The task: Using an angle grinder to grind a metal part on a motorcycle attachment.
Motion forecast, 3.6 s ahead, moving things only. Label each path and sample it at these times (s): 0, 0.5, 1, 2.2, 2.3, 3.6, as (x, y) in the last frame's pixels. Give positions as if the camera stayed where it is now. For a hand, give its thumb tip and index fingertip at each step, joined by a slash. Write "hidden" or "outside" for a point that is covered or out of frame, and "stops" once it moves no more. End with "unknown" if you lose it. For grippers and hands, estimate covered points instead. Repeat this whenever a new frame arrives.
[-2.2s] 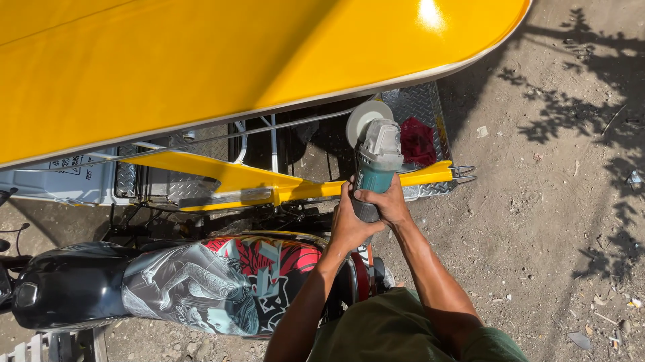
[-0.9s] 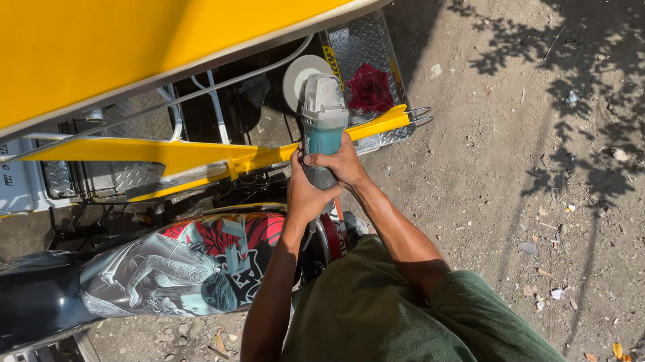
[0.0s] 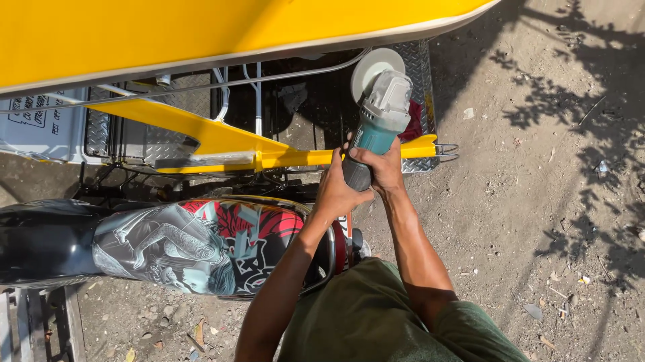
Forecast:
teal and grey angle grinder: (379, 123) (377, 128) (379, 129) (387, 130) (398, 129) (328, 138)
left hand: (372, 193)/(337, 146) (372, 194)/(343, 147) (373, 192)/(348, 149) (380, 190)/(355, 149) (386, 190)/(360, 143) (334, 194)/(301, 150)
right hand: (354, 152)/(356, 135) (354, 157)/(358, 134) (354, 160)/(356, 138) (364, 163)/(366, 138) (373, 160)/(374, 138) (308, 170)/(310, 144)

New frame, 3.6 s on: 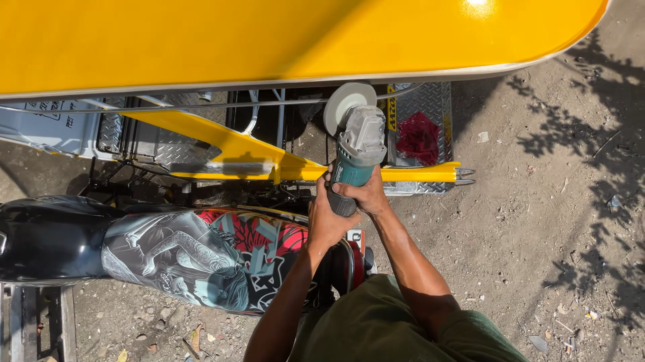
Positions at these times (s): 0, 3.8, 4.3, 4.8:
teal and grey angle grinder: (357, 156) (371, 241) (371, 261) (358, 268)
right hand: (336, 187)/(339, 161) (350, 260)/(356, 241) (352, 279)/(357, 245) (339, 287)/(342, 251)

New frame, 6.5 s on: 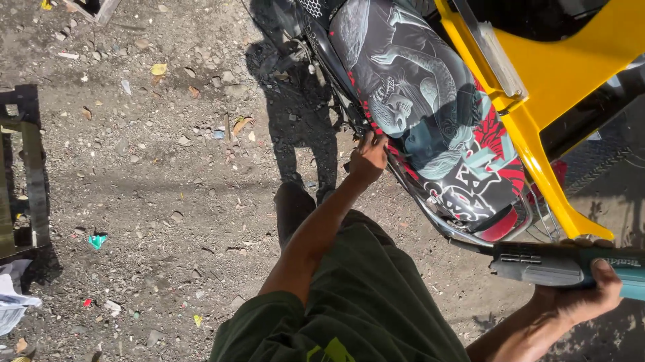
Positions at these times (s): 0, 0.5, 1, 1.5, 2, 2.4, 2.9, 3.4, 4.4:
teal and grey angle grinder: (595, 269) (545, 99) outside outside outside outside outside outside outside
left hand: (379, 152)/(383, 137) (209, 80)/(208, 79) (193, 42)/(191, 39) outside outside outside outside outside outside
right hand: (600, 263)/(601, 242) (519, 99)/(548, 86) outside outside outside outside outside outside outside

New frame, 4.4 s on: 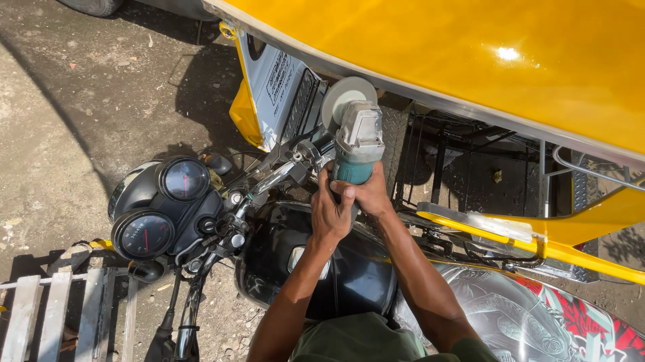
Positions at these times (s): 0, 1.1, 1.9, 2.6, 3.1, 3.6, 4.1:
teal and grey angle grinder: (356, 153) (405, 168) (431, 192) (441, 204) (445, 209) (433, 183) (409, 169)
left hand: (351, 188)/(333, 159) (393, 202)/(371, 167) (412, 259)/(400, 190) (416, 268)/(395, 203) (417, 279)/(412, 213) (397, 241)/(399, 185) (380, 231)/(382, 171)
right hand: (335, 184)/(338, 167) (370, 193)/(377, 174) (399, 217)/(407, 194) (407, 219)/(414, 198) (416, 228)/(423, 215) (403, 194)/(408, 186) (377, 183)/(386, 174)

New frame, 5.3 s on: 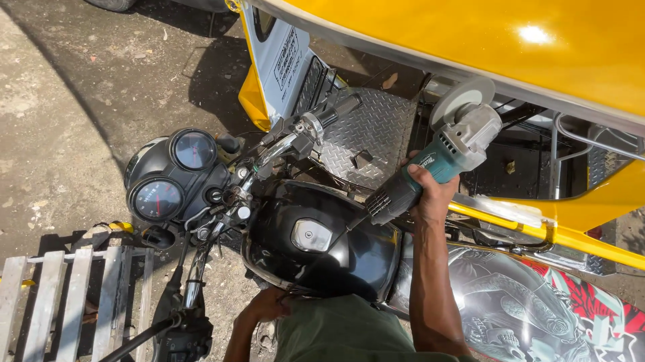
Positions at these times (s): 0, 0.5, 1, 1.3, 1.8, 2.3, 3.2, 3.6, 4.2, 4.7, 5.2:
teal and grey angle grinder: (443, 159) (420, 176) (395, 153) (394, 144) (385, 136) (365, 135) (383, 138) (356, 127) (377, 138) (382, 138) (343, 128)
left hand: (286, 310)/(280, 305) (279, 275)/(278, 266) (389, 167)/(376, 147) (389, 168)/(372, 146) (373, 156)/(368, 151) (354, 155)/(359, 149) (371, 156)/(373, 150) (346, 149)/(351, 140) (364, 155)/(366, 146) (372, 160)/(366, 145) (340, 151)/(335, 136)
right hand: (414, 171)/(422, 155) (391, 183)/(400, 170) (369, 163)/(375, 156) (367, 156)/(375, 150) (353, 150)/(374, 145) (336, 149)/(362, 137) (353, 148)/(379, 137) (327, 143)/(353, 128) (346, 148)/(369, 139) (351, 152)/(365, 146) (319, 148)/(332, 136)

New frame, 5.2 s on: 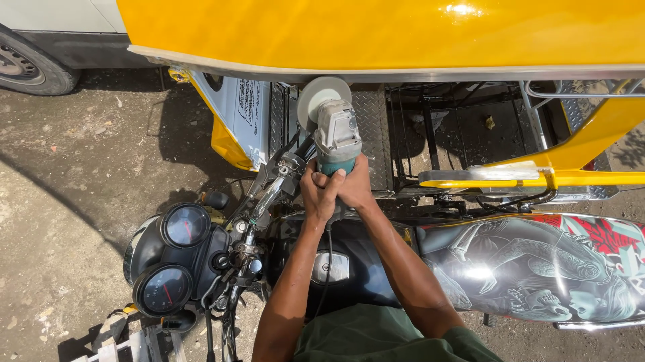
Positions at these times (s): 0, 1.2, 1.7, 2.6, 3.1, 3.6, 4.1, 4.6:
teal and grey angle grinder: (337, 148) (398, 138) (356, 137) (372, 142) (436, 138) (423, 136) (372, 141) (381, 142)
left hand: (341, 172)/(329, 156) (399, 166)/(376, 149) (356, 166)/(338, 149) (372, 167)/(354, 154) (437, 163)/(403, 154) (425, 163)/(392, 155) (377, 166)/(355, 154) (386, 166)/(366, 152)
right hand: (319, 175)/(327, 159) (380, 158)/(392, 148) (343, 158)/(358, 147) (357, 163)/(367, 153) (418, 148)/(411, 145) (404, 148)/(400, 143) (355, 161)/(361, 153) (364, 165)/(370, 155)

